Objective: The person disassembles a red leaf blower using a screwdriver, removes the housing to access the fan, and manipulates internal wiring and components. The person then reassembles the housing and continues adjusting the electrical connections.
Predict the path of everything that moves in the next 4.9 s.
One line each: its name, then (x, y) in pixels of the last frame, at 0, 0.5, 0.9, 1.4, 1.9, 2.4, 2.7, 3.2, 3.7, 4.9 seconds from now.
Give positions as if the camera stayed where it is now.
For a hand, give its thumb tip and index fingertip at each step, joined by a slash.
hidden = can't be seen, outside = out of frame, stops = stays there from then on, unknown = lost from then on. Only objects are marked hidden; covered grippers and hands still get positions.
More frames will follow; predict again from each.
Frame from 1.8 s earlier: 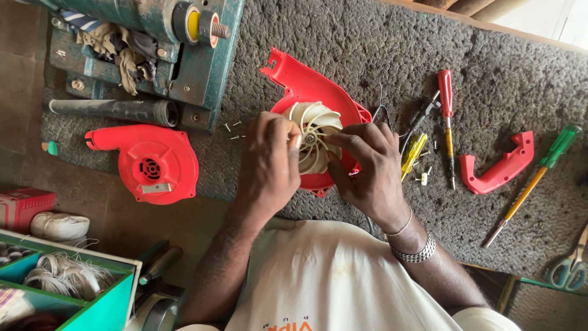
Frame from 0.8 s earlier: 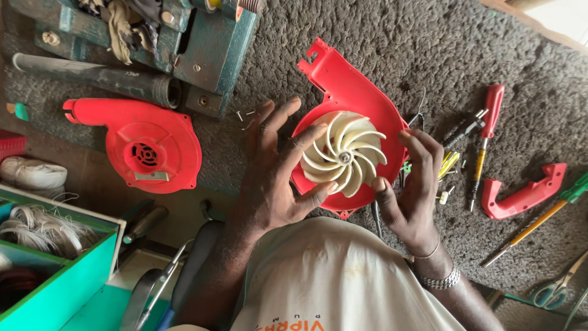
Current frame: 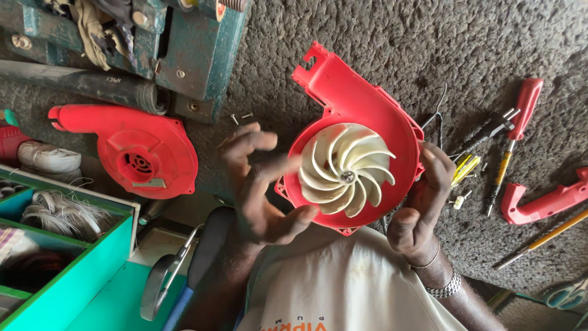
red blower motor housing: (354, 147) (346, 148) (355, 144) (363, 115) (361, 106) (366, 114) (364, 132) (345, 148) (337, 153) (329, 167)
white fan impeller: (346, 172) (340, 170) (336, 155) (330, 95) (321, 73) (328, 82) (334, 114) (331, 150) (324, 164) (322, 167)
small black wired switch: hidden hidden hidden (417, 173) (405, 164) (410, 172) hidden hidden hidden hidden
left hand: (317, 211)/(292, 164) (284, 212)/(263, 180) (357, 228)/(347, 158) (349, 178)/(312, 75) (334, 155)/(304, 46) (342, 171)/(313, 54) (346, 194)/(326, 104) (330, 217)/(317, 152) (334, 232)/(284, 149) (332, 234)/(267, 158)
right hand: (403, 213)/(426, 149) (359, 235)/(444, 154) (437, 227)/(455, 146) (434, 214)/(454, 166) (419, 224)/(421, 181) (409, 233)/(406, 187) (401, 231)/(398, 194) (392, 210)/(394, 205) (337, 212)/(379, 180) (346, 233)/(359, 201)

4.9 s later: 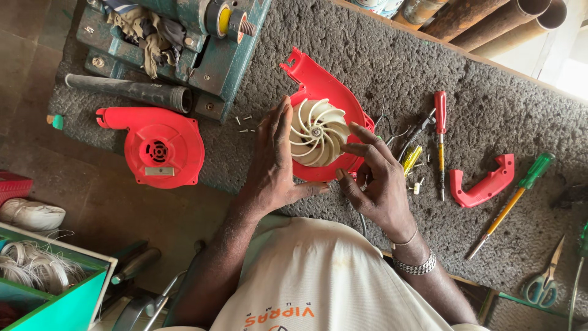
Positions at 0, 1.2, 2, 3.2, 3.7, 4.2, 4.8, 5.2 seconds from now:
red blower motor housing: (323, 120) (323, 120) (323, 120) (326, 122) (334, 120) (332, 123) (338, 115) (338, 115)
white fan impeller: (317, 132) (316, 132) (317, 133) (318, 134) (322, 130) (320, 128) (324, 120) (324, 120)
black power cord with plug: (362, 219) (362, 219) (362, 219) (362, 219) (362, 219) (362, 219) (395, 203) (395, 209)
left hand: (329, 188)/(285, 106) (332, 189)/(278, 103) (333, 189)/(283, 103) (333, 189)/(286, 105) (335, 186)/(290, 101) (334, 185)/(290, 100) (397, 202)/(406, 172) (404, 157)/(404, 151)
right hand: (339, 174)/(346, 148) (363, 168)/(368, 181) (345, 178)/(351, 178) (375, 175)/(368, 184) (456, 157)/(447, 163) (396, 162)/(394, 143) (402, 178)/(401, 165) (424, 192)/(421, 176)

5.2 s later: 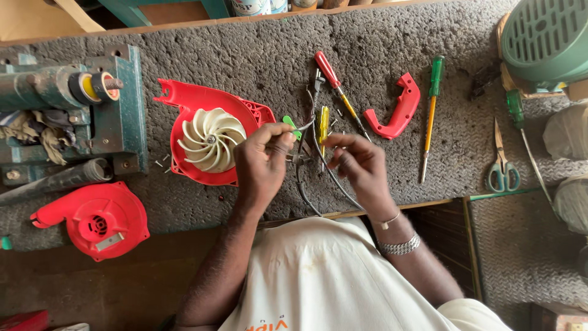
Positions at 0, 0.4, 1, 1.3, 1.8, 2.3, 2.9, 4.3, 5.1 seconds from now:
black power cord with plug: (301, 179) (302, 172) (303, 161) (306, 162) (303, 165) (303, 166) (299, 182) (329, 180) (323, 182)
left hand: (290, 133)/(291, 128) (287, 132)/(290, 125) (296, 128)/(295, 130) (304, 129)/(304, 123) (304, 130)/(304, 122) (310, 132)/(308, 126) (312, 135)/(312, 133) (329, 149)/(325, 146) (324, 149)/(320, 147)
right hand: (334, 153)/(327, 141) (326, 143)/(318, 130) (327, 127)/(321, 126) (329, 128)/(325, 127) (322, 135)/(323, 134) (319, 139)/(322, 138) (317, 144)/(321, 142) (334, 135)/(335, 147) (338, 127)/(332, 138)

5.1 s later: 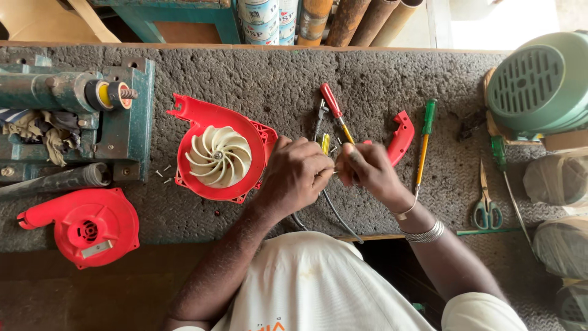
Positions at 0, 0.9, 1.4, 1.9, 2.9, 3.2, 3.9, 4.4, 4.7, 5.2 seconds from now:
black power cord with plug: (329, 202) (328, 196) (329, 178) (308, 205) (321, 211) (305, 187) (275, 202) (309, 204) (300, 201) (309, 205)
left hand: (333, 170)/(330, 169) (327, 172)/(323, 166) (320, 164)/(317, 157) (319, 154)/(315, 149) (320, 187)/(325, 162) (321, 220)/(323, 216) (286, 224)/(283, 223) (314, 230)/(315, 224) (313, 226)/(313, 224) (308, 233)/(306, 231)
right hand: (347, 151)/(340, 160) (333, 170)/(336, 161) (336, 164)/(336, 150) (327, 139)/(336, 149) (401, 187)/(400, 174) (438, 204)/(441, 203) (452, 301)/(451, 303) (400, 277)/(403, 269) (407, 257)/(409, 249) (338, 129)/(359, 119)

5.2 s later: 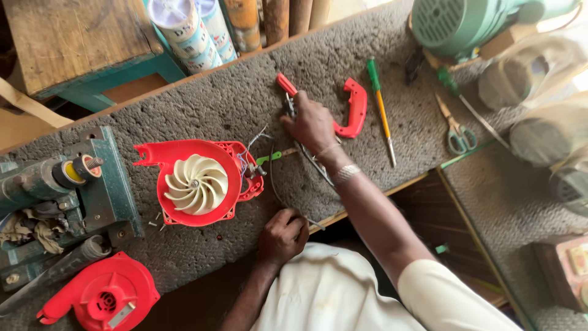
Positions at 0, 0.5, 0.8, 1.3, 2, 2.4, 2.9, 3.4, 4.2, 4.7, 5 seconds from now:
black power cord with plug: (294, 198) (419, 205) (582, 300) (543, 296) (568, 295) (287, 210) (291, 209) (301, 207) stops
small black wired switch: (256, 171) (256, 171) (256, 171) (256, 171) (256, 171) (256, 171) (256, 171) (278, 175) (289, 172) stops
left hand: (306, 222)/(304, 221) (300, 223)/(302, 217) (289, 219)/(286, 211) (289, 217)/(287, 210) (295, 218)/(293, 214) (310, 222)/(310, 215) (312, 220)/(310, 211) (318, 221)/(319, 210) stops
right hand: (287, 121)/(299, 104) (453, 152)/(466, 136) outside outside outside (587, 207)/outside (337, 152)/(336, 145) (291, 180)/(289, 168) (298, 154)/(296, 158) (300, 159)/(292, 139) (291, 177)/(290, 144)

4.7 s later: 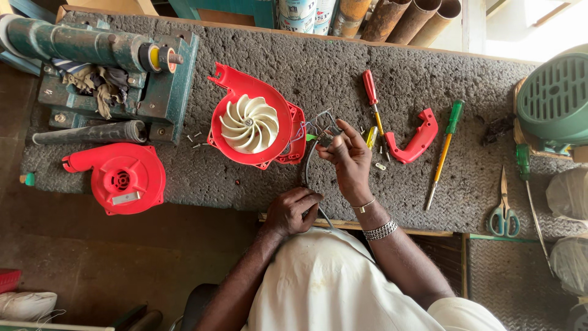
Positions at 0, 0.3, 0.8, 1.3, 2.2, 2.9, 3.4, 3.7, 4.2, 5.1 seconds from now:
small black wired switch: (326, 139) (324, 140) (325, 141) (319, 148) (315, 149) (312, 157) (312, 158) (313, 156) (311, 154) (311, 145)
left hand: (315, 204)/(321, 196) (315, 204)/(321, 195) (314, 204)/(322, 195) (315, 203)/(321, 195) (279, 187)/(285, 187) (237, 158)/(252, 165) (238, 157)/(251, 169) (238, 158)/(253, 159) (237, 159)/(252, 162) (237, 158)/(250, 166)
right hand: (335, 140)/(339, 121) (318, 150)/(336, 123) (319, 150)/(339, 126) (317, 156)/(328, 134) (314, 157)/(327, 135) (310, 164)/(324, 148) (309, 166)/(322, 151) (309, 165)/(324, 148) (308, 162)/(320, 141) (306, 157)/(317, 141)

